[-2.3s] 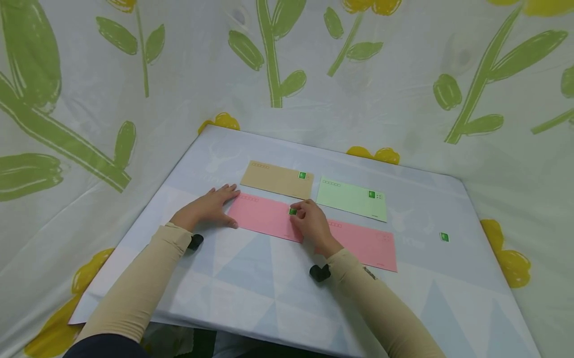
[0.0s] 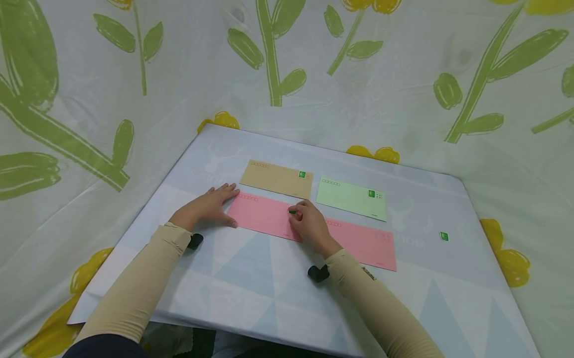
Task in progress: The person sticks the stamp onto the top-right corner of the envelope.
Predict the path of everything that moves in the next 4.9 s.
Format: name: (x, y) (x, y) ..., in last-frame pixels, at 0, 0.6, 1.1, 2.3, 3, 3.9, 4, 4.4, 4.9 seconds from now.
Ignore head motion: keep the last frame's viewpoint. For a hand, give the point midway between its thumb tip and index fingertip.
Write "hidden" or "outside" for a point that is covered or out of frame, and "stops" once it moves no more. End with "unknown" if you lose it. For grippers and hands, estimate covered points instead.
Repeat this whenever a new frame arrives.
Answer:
right hand: (287, 216) (287, 215) (287, 216) (286, 216) (287, 215) (290, 212) (291, 211) (296, 208) (314, 203)

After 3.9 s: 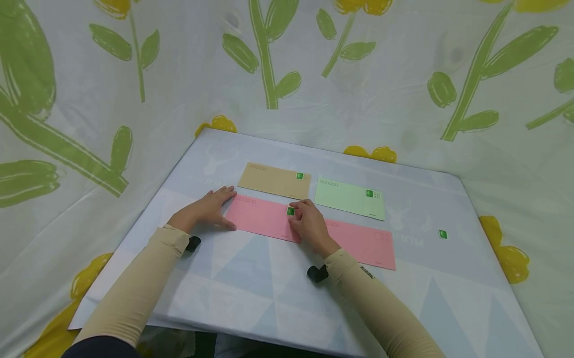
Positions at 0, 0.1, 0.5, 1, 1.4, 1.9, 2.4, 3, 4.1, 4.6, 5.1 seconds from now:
right hand: (287, 213) (289, 213) (294, 209) (311, 203) (334, 201) (375, 201) (415, 210) (440, 221) (449, 229) stops

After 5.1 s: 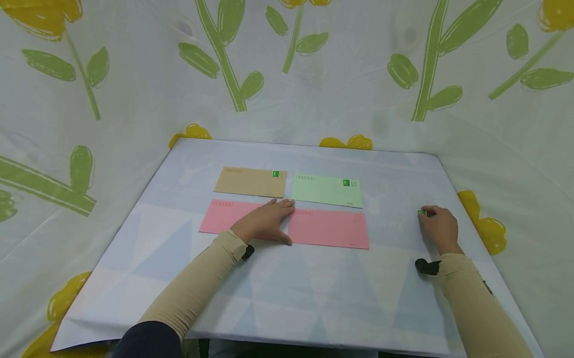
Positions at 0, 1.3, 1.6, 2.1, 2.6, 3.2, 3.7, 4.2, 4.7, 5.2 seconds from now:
green postage stamp: (422, 212) (412, 211) (403, 210) (390, 206) (377, 207) (364, 209) (353, 212) (350, 214) stops
right hand: (423, 213) (413, 208) (404, 207) (391, 204) (378, 205) (365, 207) (354, 210) (350, 213) stops

